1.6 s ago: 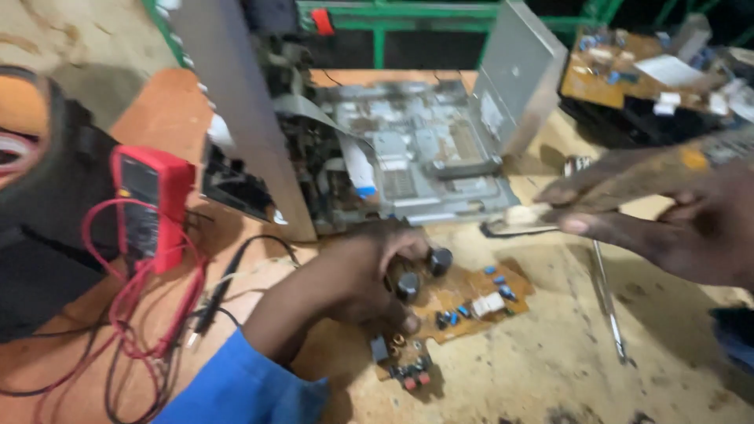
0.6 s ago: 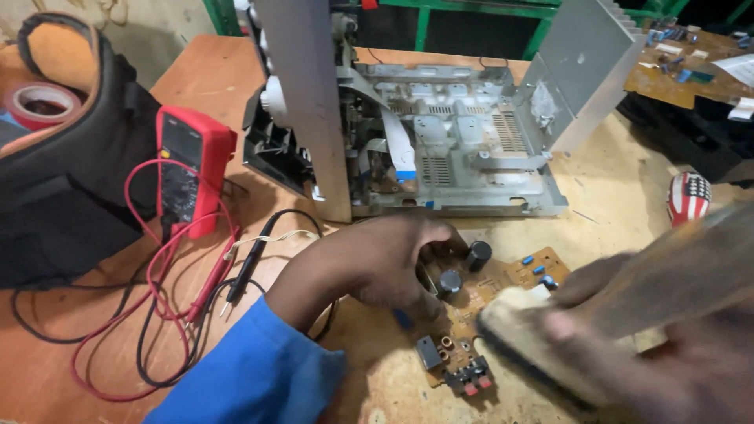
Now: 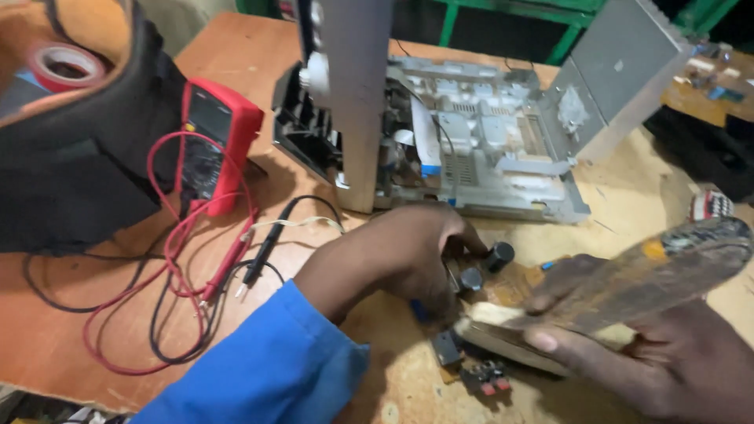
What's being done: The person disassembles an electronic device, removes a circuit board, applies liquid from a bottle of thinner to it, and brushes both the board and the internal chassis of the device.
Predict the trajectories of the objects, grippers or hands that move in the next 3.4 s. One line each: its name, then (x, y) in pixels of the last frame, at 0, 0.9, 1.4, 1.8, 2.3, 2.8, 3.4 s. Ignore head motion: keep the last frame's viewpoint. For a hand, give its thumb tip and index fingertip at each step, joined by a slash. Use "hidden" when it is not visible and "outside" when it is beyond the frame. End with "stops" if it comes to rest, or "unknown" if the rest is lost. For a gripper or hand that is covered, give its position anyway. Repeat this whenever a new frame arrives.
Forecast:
wooden-handled paintbrush: (589, 304) (594, 324) (577, 346) (572, 333) (566, 309) (576, 306) (616, 315)
left hand: (449, 310)/(480, 253) (453, 326)/(456, 273) (447, 321)/(474, 262) (447, 326)/(473, 259) (438, 333)/(477, 258) (446, 325)/(469, 259) (464, 320)/(466, 273)
right hand: (540, 338)/(533, 332) (565, 349)/(558, 362) (575, 367)/(554, 359) (585, 347)/(566, 330) (560, 326)/(540, 318) (550, 321)/(549, 314) (638, 318)/(624, 277)

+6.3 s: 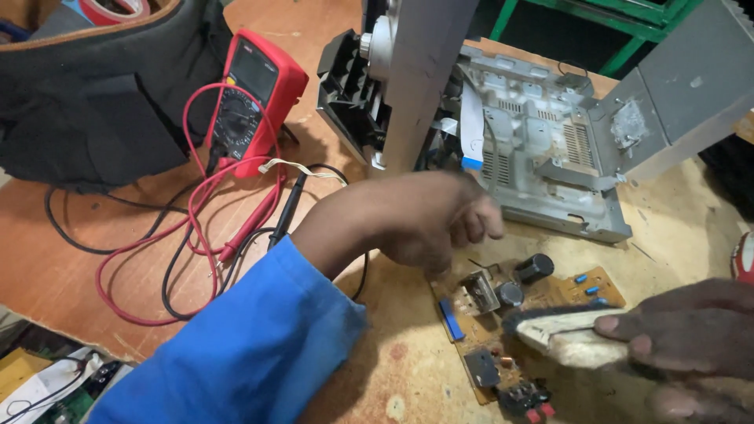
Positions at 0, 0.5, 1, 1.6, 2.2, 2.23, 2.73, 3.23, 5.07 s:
wooden-handled paintbrush: (595, 344) (576, 368) (561, 327) (539, 270) (536, 275) (539, 269) (582, 206) (659, 233) outside
brown and green circuit board: (512, 324) (531, 313) (535, 323) (511, 342) (525, 337) (525, 337) (545, 326) (539, 327) (697, 348)
left hand: (433, 272)/(493, 244) (448, 303)/(475, 260) (448, 310)/(483, 266) (463, 374)/(471, 346) (470, 365)/(471, 350) (471, 366)/(471, 350) (470, 379)/(487, 348) (447, 385)/(484, 343) (628, 363)/(586, 311)
right hand: (679, 368)/(635, 320) (593, 336)/(604, 381) unknown

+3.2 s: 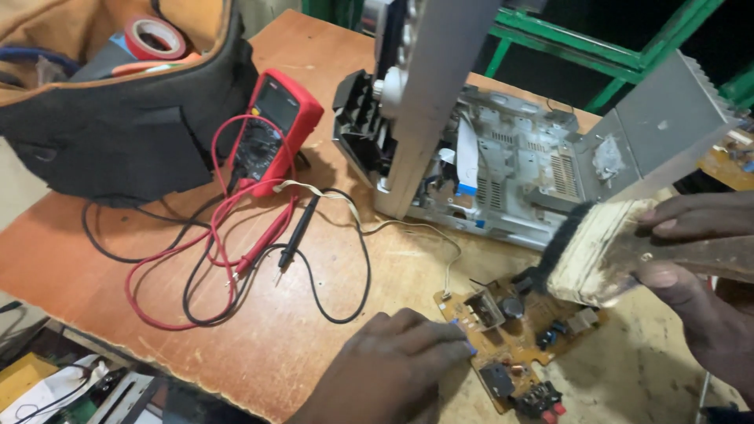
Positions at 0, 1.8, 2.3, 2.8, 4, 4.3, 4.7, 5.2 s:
wooden-handled paintbrush: (636, 252) (722, 278) (746, 320) outside outside outside outside outside
brown and green circuit board: (524, 336) (655, 348) (662, 377) (643, 363) (667, 369) (636, 373) (613, 384) (621, 396)
left hand: (438, 391)/(473, 351) (595, 360)/(561, 316) (598, 374)/(578, 350) (613, 361)/(578, 362) (653, 387)/(603, 368) (584, 402)/(561, 401) (560, 423)/(515, 403) outside/(608, 411)
right hand: (643, 273)/(650, 230) outside unknown

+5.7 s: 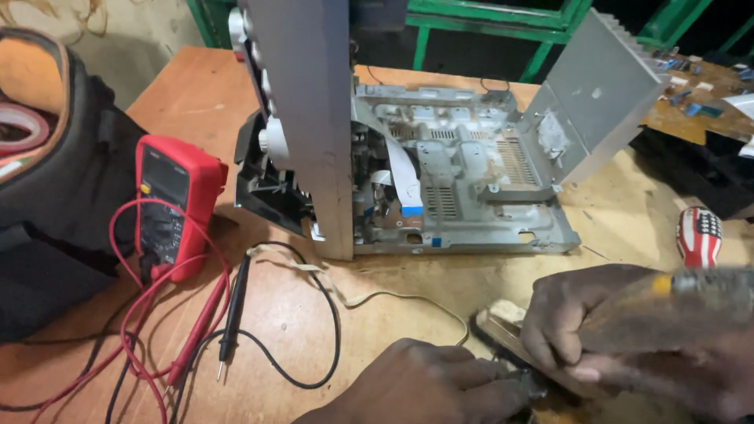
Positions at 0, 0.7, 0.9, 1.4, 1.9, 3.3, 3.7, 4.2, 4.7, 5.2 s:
wooden-handled paintbrush: (583, 330) (522, 281) (571, 266) (594, 296) (583, 299) (691, 237) (661, 266) (660, 245) (585, 247) (578, 256)
brown and green circuit board: (548, 403) (537, 392) (538, 397) (519, 411) (504, 405) (540, 381) (534, 383) (550, 380) (527, 390) (528, 401)
left hand: outside/(529, 389) outside/(518, 381) (442, 418)/(514, 371) (441, 385)/(498, 368) (442, 362)/(493, 354) (421, 393)/(505, 369) (411, 391)/(499, 368) (457, 363)/(497, 365) (542, 366)/(577, 353) (537, 369)/(580, 369)
right hand: (564, 373)/(572, 370) (494, 309)/(510, 309) (542, 293)/(560, 291) (598, 315)/(604, 301) (579, 315)/(591, 290) (657, 253)/(664, 245) (627, 278)/(625, 284) (630, 260)/(641, 257) (657, 281)/(604, 258) (634, 299)/(582, 301)

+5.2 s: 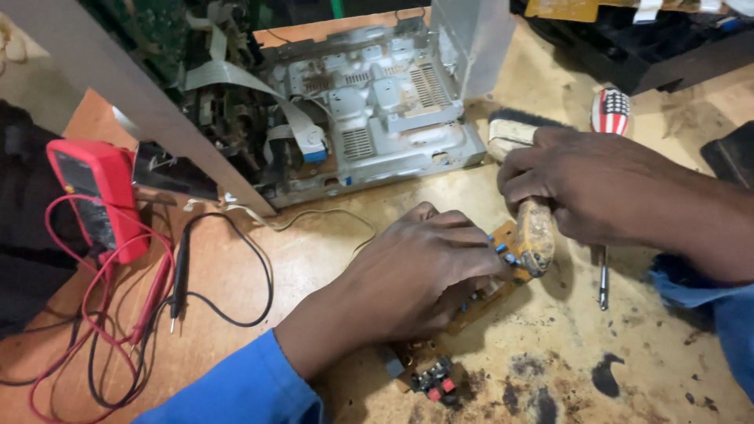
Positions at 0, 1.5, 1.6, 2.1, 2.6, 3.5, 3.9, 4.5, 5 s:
wooden-handled paintbrush: (528, 171) (549, 151) stops
brown and green circuit board: (454, 318) (387, 312) (388, 312) (388, 313) (393, 306) (434, 235) (431, 244) (441, 261) (442, 266)
left hand: (462, 287)/(500, 278) (320, 335)/(339, 282) (322, 332)/(340, 280) (330, 347)/(343, 278) (332, 311)/(335, 269) (333, 237)/(322, 286) (339, 233)/(379, 234) (327, 259)/(361, 245) (316, 258)/(350, 251)
right hand: (572, 201)/(524, 215) (459, 309)/(452, 292) (457, 310)/(452, 292) (459, 308)/(451, 288) (469, 290)/(458, 264) (537, 177)/(523, 185) (529, 181)/(512, 209) (540, 196)/(524, 222) (552, 195)/(536, 228)

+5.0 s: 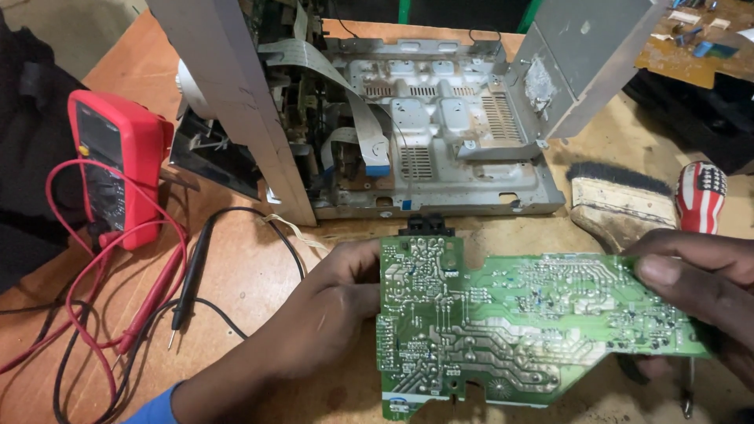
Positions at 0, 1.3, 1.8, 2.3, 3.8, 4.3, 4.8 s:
wooden-handled paintbrush: (622, 218) (622, 218) (622, 218) (622, 218) (545, 323) (544, 314) (542, 306)
brown and green circuit board: (528, 320) (449, 274) (428, 292) (403, 284) (409, 299) (398, 312) (397, 313)
left hand: (419, 293)/(451, 291) (302, 186)/(351, 226) (373, 281)/(408, 220) (362, 270)/(389, 222) (405, 291)/(390, 256) (398, 316)/(404, 298) (399, 324)/(397, 309)
right hand: (642, 267)/(611, 295) (561, 309)/(545, 297) (546, 372)/(526, 349) (634, 310)/(551, 274) (641, 345)/(651, 352) unknown

